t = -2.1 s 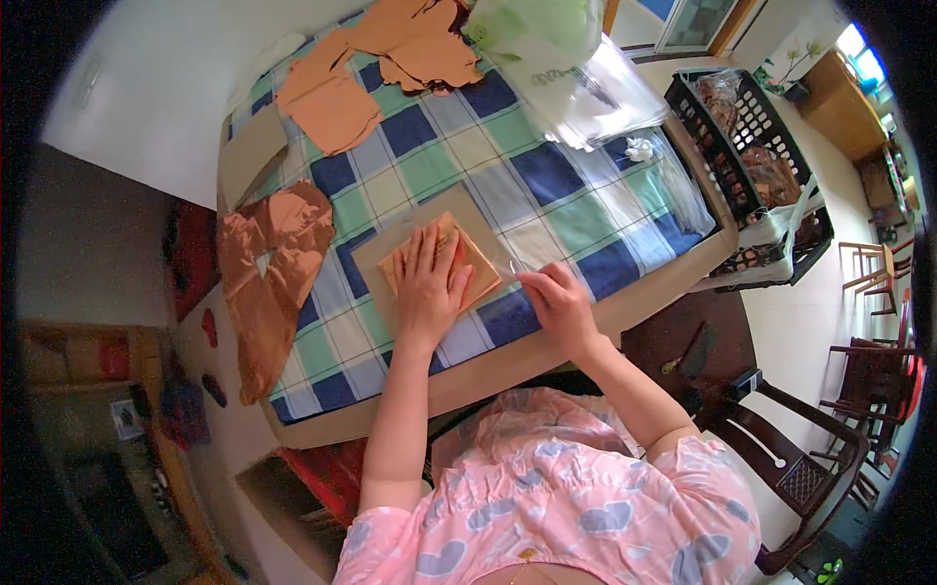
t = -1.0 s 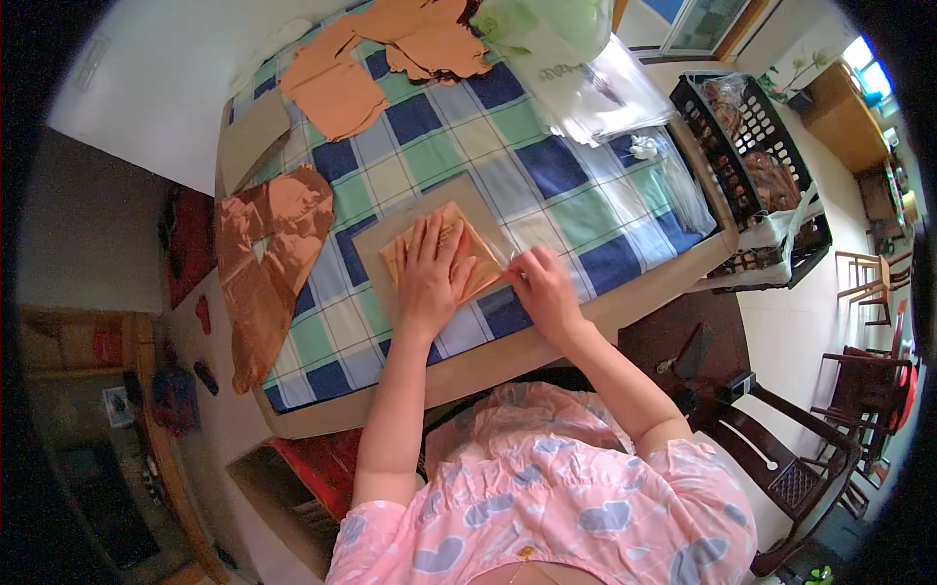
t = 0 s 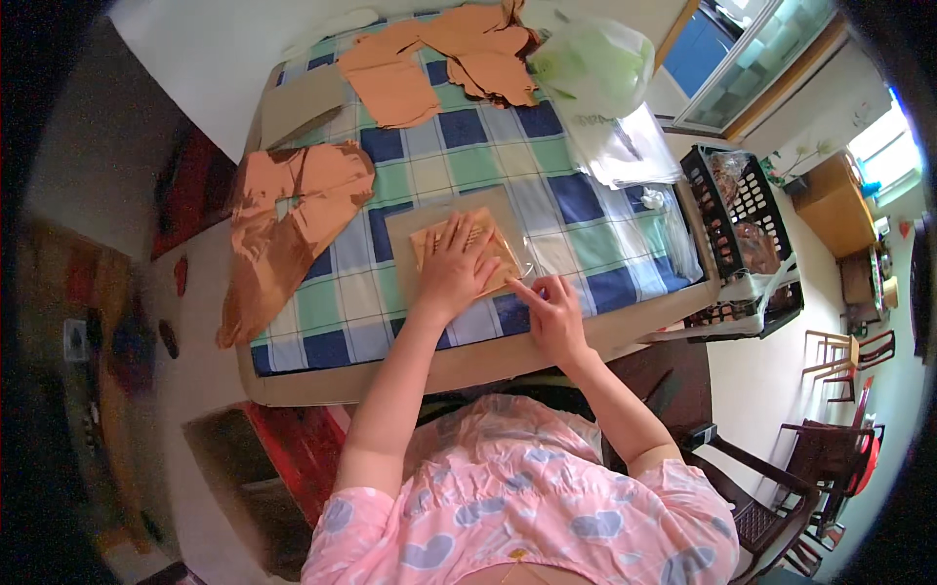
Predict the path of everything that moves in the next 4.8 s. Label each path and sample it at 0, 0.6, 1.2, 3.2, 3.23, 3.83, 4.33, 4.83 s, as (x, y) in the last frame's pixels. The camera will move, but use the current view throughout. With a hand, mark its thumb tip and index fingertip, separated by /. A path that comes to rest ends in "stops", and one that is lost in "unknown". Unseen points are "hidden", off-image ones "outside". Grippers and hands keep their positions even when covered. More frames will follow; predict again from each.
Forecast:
clear packet with card and folded foil balloons: (460, 252) (456, 253) (461, 251) (454, 239) (466, 240) (478, 240) (481, 244) (482, 249)
left hand: (495, 261)/(486, 228) (491, 256)/(484, 220) (528, 300)/(523, 297) (176, 304)/(166, 296) (184, 297)/(174, 292) (393, 313)/(400, 272) (418, 334)/(417, 309) (426, 331)/(427, 307)
right hand: (537, 306)/(513, 282) (533, 304)/(518, 279) (542, 277)/(545, 280) (508, 272)/(512, 255) (505, 266)/(510, 253) (491, 258)/(488, 253) (535, 294)/(530, 281) (548, 294)/(545, 286)

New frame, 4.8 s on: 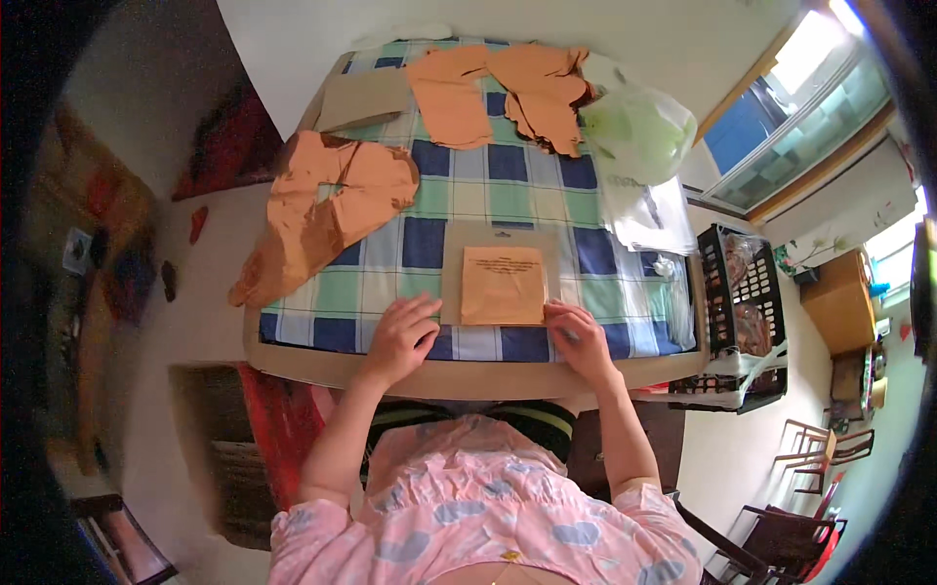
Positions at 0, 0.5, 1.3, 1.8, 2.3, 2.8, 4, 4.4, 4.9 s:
clear packet with card and folded foil balloons: (502, 278) (502, 285) (482, 277) (470, 293) (471, 294) (469, 292) (362, 310) (230, 478) (241, 463)
left hand: (433, 339)/(440, 317) (448, 347)/(451, 336) (446, 359)/(449, 351) (432, 358)/(431, 352) (432, 343)/(425, 342) (417, 337)/(413, 322) (307, 317)/(305, 299) (183, 449)/(192, 440) (222, 453)/(225, 451)
right hand: (551, 333)/(551, 325) (552, 343)/(557, 333) (466, 337)/(467, 322) (522, 349)/(523, 329) (531, 326)/(535, 322) (544, 311)/(542, 297) (543, 324)/(543, 313) (550, 316)/(545, 310) (553, 318)/(550, 314)

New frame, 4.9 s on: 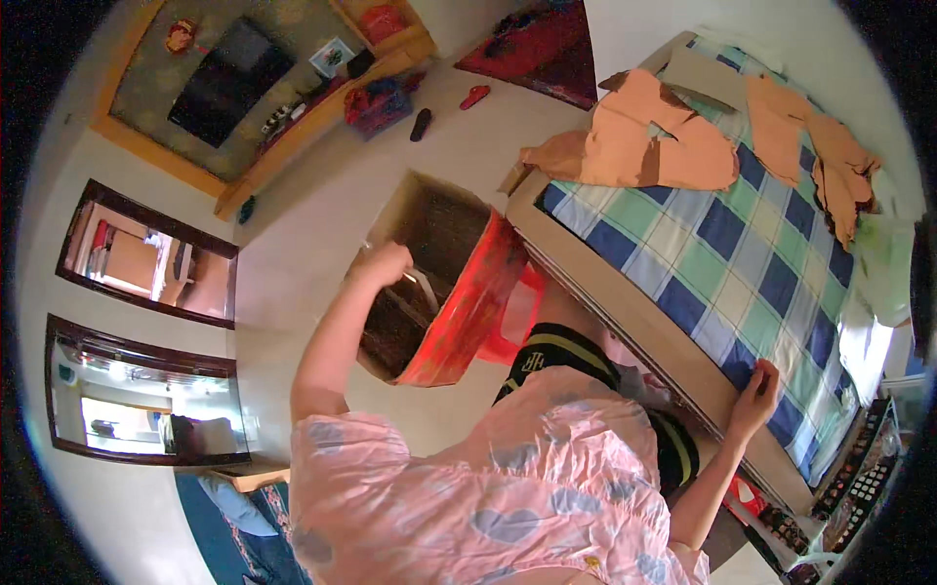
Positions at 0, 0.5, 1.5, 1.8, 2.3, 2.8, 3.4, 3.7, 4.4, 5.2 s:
rose-gold foil balloon with cutout hole: (644, 146) (644, 146) (657, 138) (632, 117) (557, 52) outside (756, 267) (764, 275) (773, 274) (784, 275)
left hand: (401, 270)/(404, 271) (410, 280)/(410, 275) (691, 167)/(687, 163) (680, 128)/(674, 125) (532, 4)/(525, 2) (680, 16)/(682, 13) (695, 341)/(710, 347) (693, 340)/(707, 341) (689, 331)/(700, 332) (725, 308)/(744, 285)
right hand: (762, 370)/(762, 365) (751, 363)/(750, 355) (758, 230)/(759, 220) (800, 266)/(800, 253) (688, 189)/(690, 169) (710, 185)/(716, 167) (801, 303)/(830, 287) (821, 332)/(840, 319) (834, 432)/(840, 420) (838, 260)/(839, 253)

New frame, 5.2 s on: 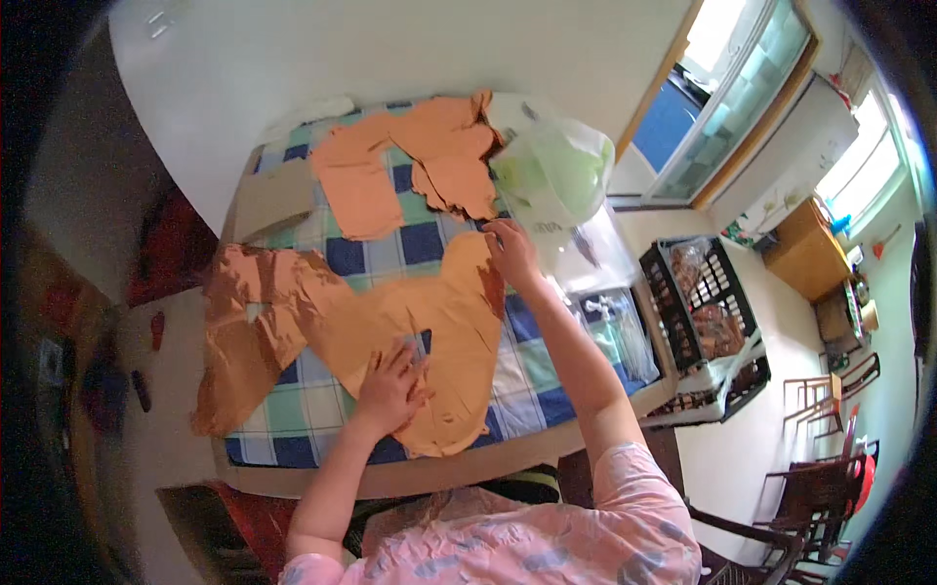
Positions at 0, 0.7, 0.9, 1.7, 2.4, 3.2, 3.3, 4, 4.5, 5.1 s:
rose-gold foil balloon with cutout hole: (432, 336) (410, 321) (404, 327) (334, 331) (334, 331) hidden hidden hidden hidden hidden
wide rose-gold foil balloon: (452, 155) (451, 151) (450, 152) (442, 343) (436, 338) (438, 349) stops
left hand: (422, 392)/(420, 360) (434, 396)/(433, 362) (434, 395)/(434, 363) (366, 351)/(354, 329) (431, 376)/(428, 353) (366, 241)/(364, 239) (368, 241)/(366, 240) (360, 227)/(355, 216) (375, 236)/(372, 231) (369, 219)/(365, 220)
right hand: (488, 239)/(485, 230) (471, 170)/(477, 173) (463, 171)/(468, 172) (436, 353)/(435, 327) (478, 308)/(479, 283) (393, 237)/(382, 223) (393, 237)/(381, 224) (380, 212)/(385, 211) (389, 202)/(393, 202) (387, 208)/(389, 206)

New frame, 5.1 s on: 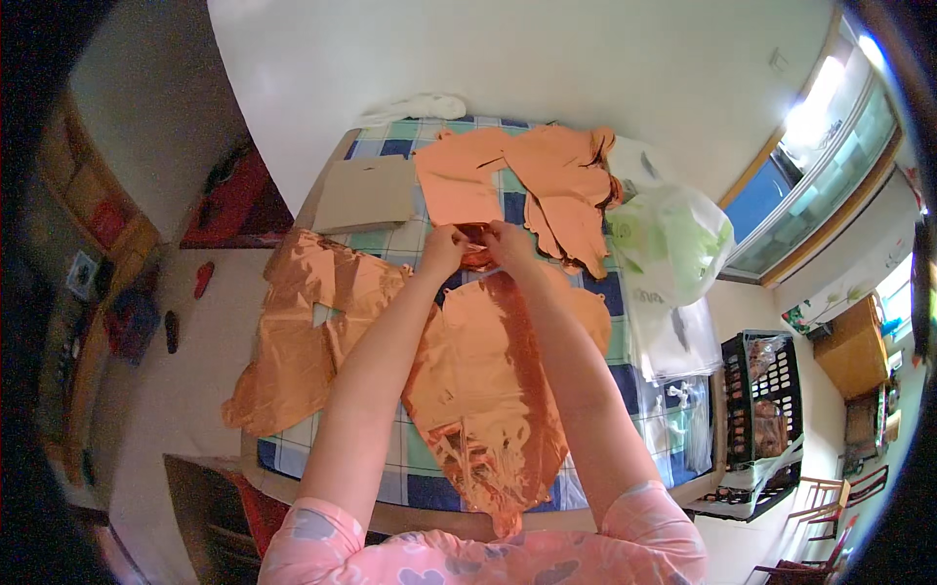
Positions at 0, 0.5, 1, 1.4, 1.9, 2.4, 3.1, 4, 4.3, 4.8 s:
long rose-gold foil balloon: (461, 187) (463, 185) (463, 186) (499, 144) (553, 115) (599, 313) (570, 324) (508, 397) (501, 414) (506, 405)
left hand: (464, 239)/(460, 239) (463, 240)/(461, 240) (466, 251)/(463, 242) (466, 262)/(465, 241) (424, 224)/(418, 215) (537, 303)/(545, 265) (547, 253)/(551, 243) (478, 444)/(495, 430) (443, 424)/(438, 395) (475, 369)/(453, 333)
right hand: (486, 232)/(488, 229) (487, 243)/(486, 228) (483, 234)/(487, 231) (543, 117)/(544, 108) (720, 34)/(713, 32) (711, 119)/(690, 124) (707, 213)/(706, 138) (550, 355)/(544, 325) (548, 400)/(550, 374) (551, 397)/(553, 372)

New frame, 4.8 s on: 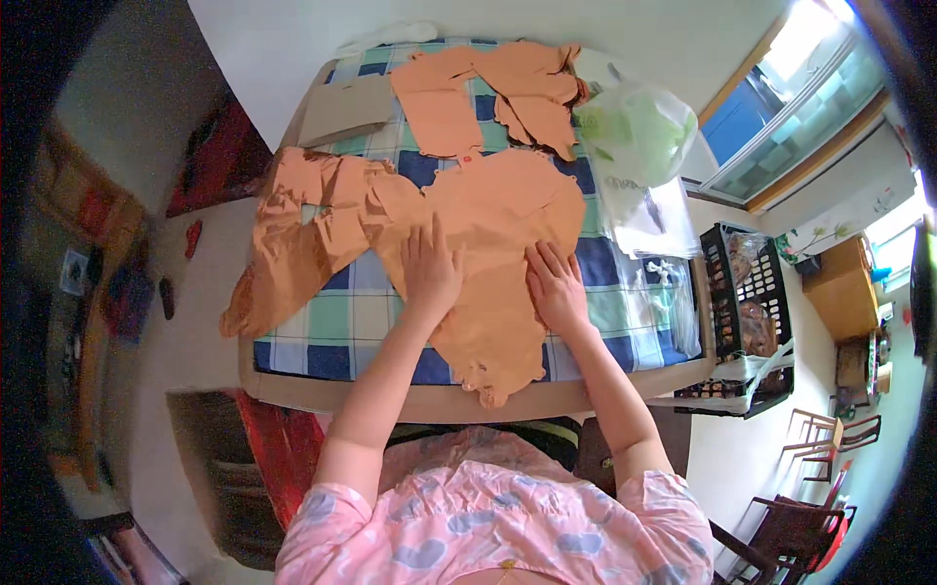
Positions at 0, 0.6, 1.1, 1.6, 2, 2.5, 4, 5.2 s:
left hand: (459, 248)/(435, 215) (423, 272)/(421, 254) (431, 240)/(425, 230) (442, 237)/(431, 218) (422, 216)/(414, 201) (428, 187)/(417, 173) (444, 322)/(438, 299) (431, 203)/(426, 189)
right hand: (533, 274)/(534, 249) (534, 274)/(534, 252) (540, 260)/(541, 257) (534, 261)/(537, 261) (542, 233)/(545, 215) (540, 230)/(536, 219) (539, 305)/(546, 309) (547, 232)/(540, 221)

